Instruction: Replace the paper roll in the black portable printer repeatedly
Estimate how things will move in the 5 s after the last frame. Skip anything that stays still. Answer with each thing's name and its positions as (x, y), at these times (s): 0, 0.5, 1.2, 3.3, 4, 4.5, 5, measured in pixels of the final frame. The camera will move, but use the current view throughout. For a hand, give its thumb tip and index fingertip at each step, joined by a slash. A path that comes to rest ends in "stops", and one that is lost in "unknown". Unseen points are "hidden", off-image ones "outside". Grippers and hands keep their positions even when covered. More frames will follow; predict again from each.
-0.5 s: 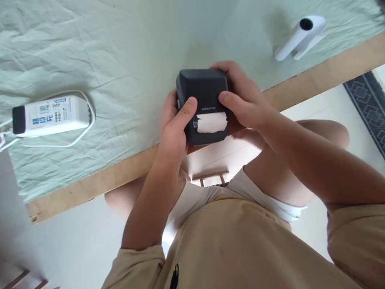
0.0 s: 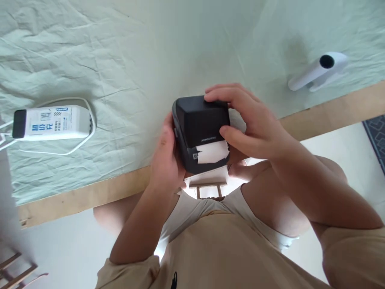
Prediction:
black portable printer: (202, 133) (197, 130) (199, 125) hidden (200, 123) stops
white paper roll with narrow core: (212, 153) (205, 153) (204, 130) (240, 92) stops
white paper roll with wide core: (314, 72) (314, 72) (314, 72) (313, 68) hidden (191, 109) (193, 126)
left hand: (168, 111)/(189, 113) (164, 111)/(186, 123) (170, 114)/(181, 127) unknown
right hand: (219, 128)/(200, 104) (206, 141)/(192, 103) (219, 94)/(232, 102) (289, 86)/(314, 63) (232, 122)/(245, 79) (212, 117)/(208, 125) (211, 136)/(211, 153)

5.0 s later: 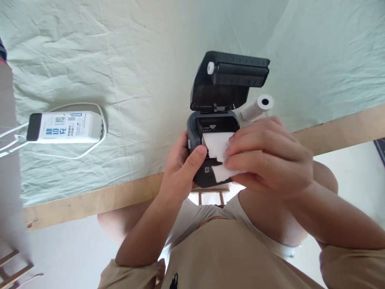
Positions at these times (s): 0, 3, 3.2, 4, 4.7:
black portable printer: (214, 138) (215, 146) (214, 146) (215, 146) (218, 146)
white paper roll with wide core: (219, 149) (224, 170) stops
left hand: (206, 140)/(207, 136) (222, 144)/(208, 131) (222, 143)/(208, 131) (194, 130)/(201, 133) (198, 127)/(199, 140)
right hand: (228, 152)/(227, 170) (223, 148)/(257, 151) (223, 148)/(257, 151) (225, 146)/(256, 151) (228, 153)/(264, 150)

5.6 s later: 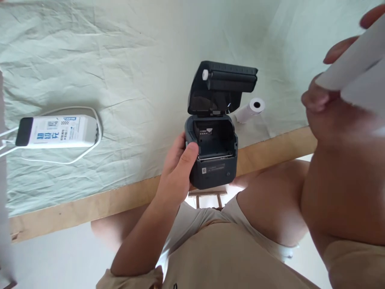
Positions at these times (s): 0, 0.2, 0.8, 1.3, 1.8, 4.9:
white paper roll with narrow core: (250, 111) (250, 111) (250, 111) (253, 118) (266, 127) (313, 101)
white paper roll with wide core: (297, 98) (313, 83) (283, 91) (292, 90) stops
left hand: (195, 136)/(204, 135) (196, 135)/(204, 135) (196, 137)/(201, 137) (198, 137)/(203, 135) (204, 135)/(205, 132) (197, 129)/(200, 132)

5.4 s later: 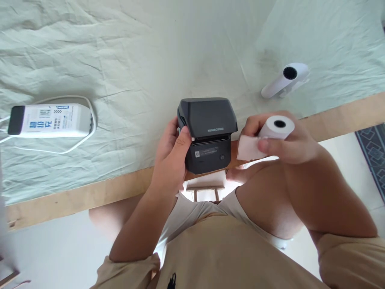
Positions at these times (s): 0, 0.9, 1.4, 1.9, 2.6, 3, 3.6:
white paper roll with narrow core: (272, 132) (248, 103) stops
white paper roll with wide core: (282, 81) (282, 81) (287, 79) (233, 113) (213, 131) (211, 140) (218, 159)
left hand: (189, 120)/(193, 120) (192, 121)/(195, 117) (193, 119)/(196, 118) (202, 124)/(200, 117) (198, 126)/(197, 120) unknown
right hand: (245, 152)/(249, 151) (244, 107)/(258, 82) (264, 90)/(295, 56) (225, 133)/(232, 94) (225, 126)/(227, 140) (233, 155)/(229, 156) (264, 118)/(264, 129)

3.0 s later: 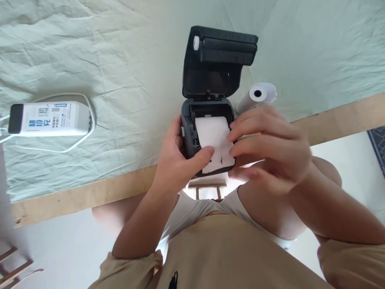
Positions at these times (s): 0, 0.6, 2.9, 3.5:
white paper roll with wide core: (214, 140) (219, 161) hidden (310, 77)
right hand: (237, 156)/(233, 157) (275, 115)/(272, 128) unknown

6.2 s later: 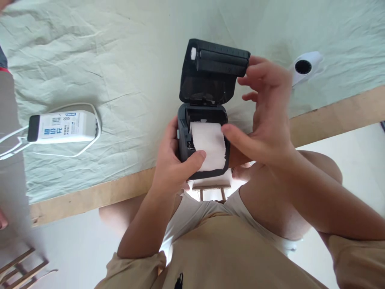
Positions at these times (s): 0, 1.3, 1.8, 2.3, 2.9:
black portable printer: (204, 132) (205, 138) stops
white paper roll with narrow core: (208, 143) (212, 160) (212, 159) (214, 159) (214, 161)
right hand: (221, 131)/(237, 82) (225, 132)/(218, 96) (216, 141)/(208, 108) stops

